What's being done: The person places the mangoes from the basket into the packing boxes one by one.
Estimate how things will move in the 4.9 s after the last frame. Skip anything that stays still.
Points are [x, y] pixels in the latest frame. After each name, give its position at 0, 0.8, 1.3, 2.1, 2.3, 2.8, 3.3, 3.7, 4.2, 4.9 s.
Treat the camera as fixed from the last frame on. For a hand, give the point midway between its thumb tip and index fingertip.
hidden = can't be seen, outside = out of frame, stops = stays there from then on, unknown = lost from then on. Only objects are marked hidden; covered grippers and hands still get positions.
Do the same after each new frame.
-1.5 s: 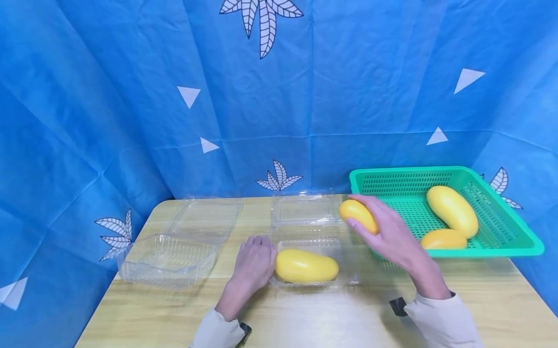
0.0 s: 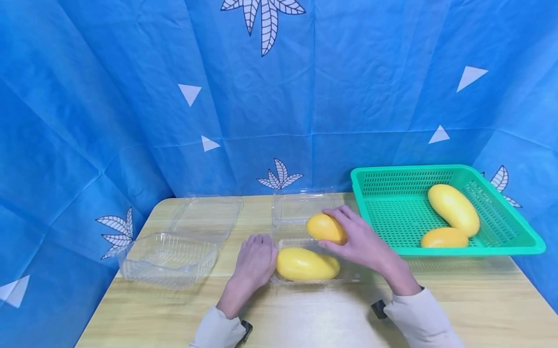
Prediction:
small orange mango: [327, 229] [320, 237] [320, 237] [308, 241] [307, 240] [310, 243] stops
large yellow mango: [308, 265] [308, 265] [308, 265] [298, 265] stops
clear plastic clamshell box: [314, 246] [314, 246] [314, 246] [303, 246] stops
right hand: [318, 229] [312, 237] [312, 238] [301, 241] [301, 241] [310, 222] [325, 209] [332, 208] [329, 215] [328, 214]

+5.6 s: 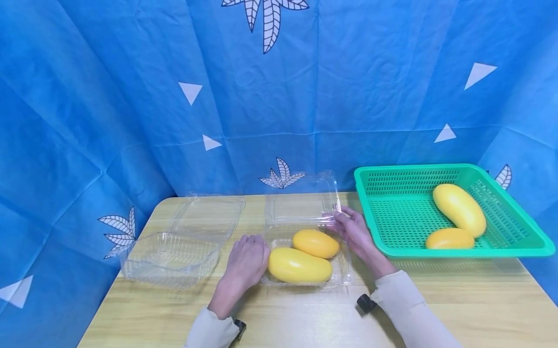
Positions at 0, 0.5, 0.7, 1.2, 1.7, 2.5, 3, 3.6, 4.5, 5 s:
left hand: [260, 250] [259, 250] [258, 250] [257, 249] [257, 250] [258, 251] [262, 246] [259, 262] [255, 259] [257, 270]
right hand: [333, 211] [332, 207] [332, 207] [331, 206] [331, 209] [328, 217] [330, 216] [333, 218] [338, 223] [337, 224]

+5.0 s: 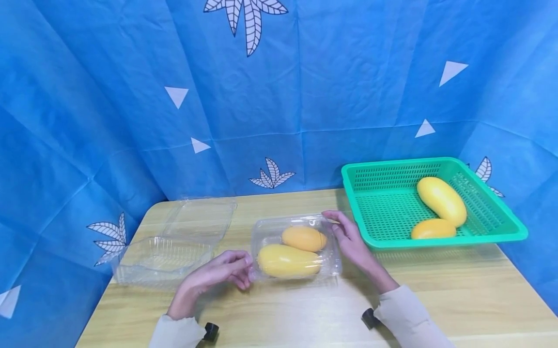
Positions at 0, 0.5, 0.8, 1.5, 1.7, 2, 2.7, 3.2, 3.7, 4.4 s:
right hand: [325, 221] [324, 220] [325, 222] [324, 238] [320, 244] [312, 261] [287, 298] [273, 296] [261, 287] [259, 275]

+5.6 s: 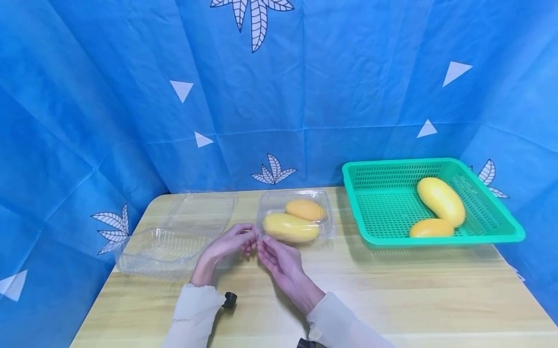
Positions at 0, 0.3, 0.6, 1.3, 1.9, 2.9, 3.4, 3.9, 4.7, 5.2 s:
small orange mango: [305, 210] [306, 209] [306, 209] [307, 205] [305, 204] [299, 203] [295, 201] stops
large yellow mango: [291, 228] [292, 227] [291, 226] [292, 221] [291, 221] [286, 219] [280, 216] stops
clear plastic clamshell box: [296, 217] [296, 216] [296, 214] [296, 210] [295, 210] [290, 208] [285, 207] stops
left hand: [255, 238] [255, 235] [255, 234] [257, 231] [256, 231] [250, 230] [245, 225] [246, 227] [275, 241] [297, 235]
right hand: [260, 239] [258, 237] [257, 235] [260, 232] [260, 232] [288, 232] [303, 225] [317, 218] stops

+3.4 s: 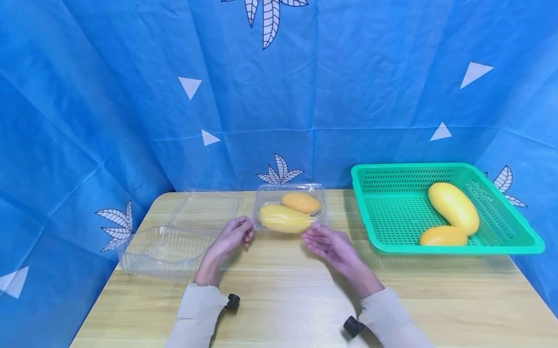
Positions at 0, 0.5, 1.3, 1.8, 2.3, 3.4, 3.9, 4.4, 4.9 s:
left hand: [250, 226] [250, 228] [280, 244] [302, 238] [314, 233] [316, 230] [315, 231] [315, 230] [314, 244]
right hand: [309, 228] [324, 221] [325, 221] [326, 222] [326, 223] [322, 224] [322, 225] [322, 218] [321, 215]

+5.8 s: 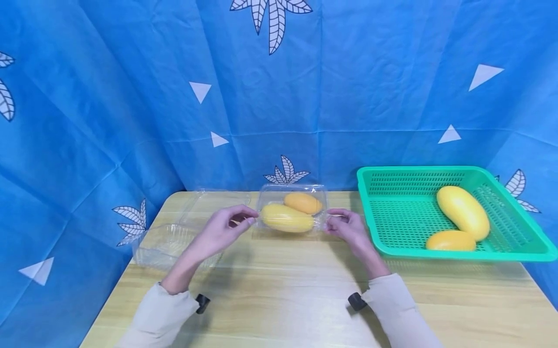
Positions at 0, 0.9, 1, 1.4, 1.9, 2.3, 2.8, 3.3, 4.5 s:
small orange mango: [303, 203] [302, 204] [303, 203] [302, 203] [302, 202] [304, 203] [303, 203] [308, 201] [302, 191]
large yellow mango: [288, 218] [287, 218] [288, 218] [288, 219] [289, 219] [291, 220] [291, 220] [296, 219] [287, 205]
clear plastic clamshell box: [292, 209] [291, 208] [291, 209] [291, 208] [292, 208] [294, 209] [295, 209] [299, 208] [292, 196]
clear plastic clamshell box: [191, 234] [191, 234] [191, 234] [190, 235] [188, 240] [189, 245] [188, 251] [187, 252] [182, 261]
left hand: [251, 219] [161, 205] [158, 208] [151, 221] [149, 234] [149, 247] [144, 249] [140, 262] [132, 274]
right hand: [326, 217] [325, 218] [324, 218] [325, 216] [326, 214] [329, 213] [329, 213] [336, 212] [324, 203]

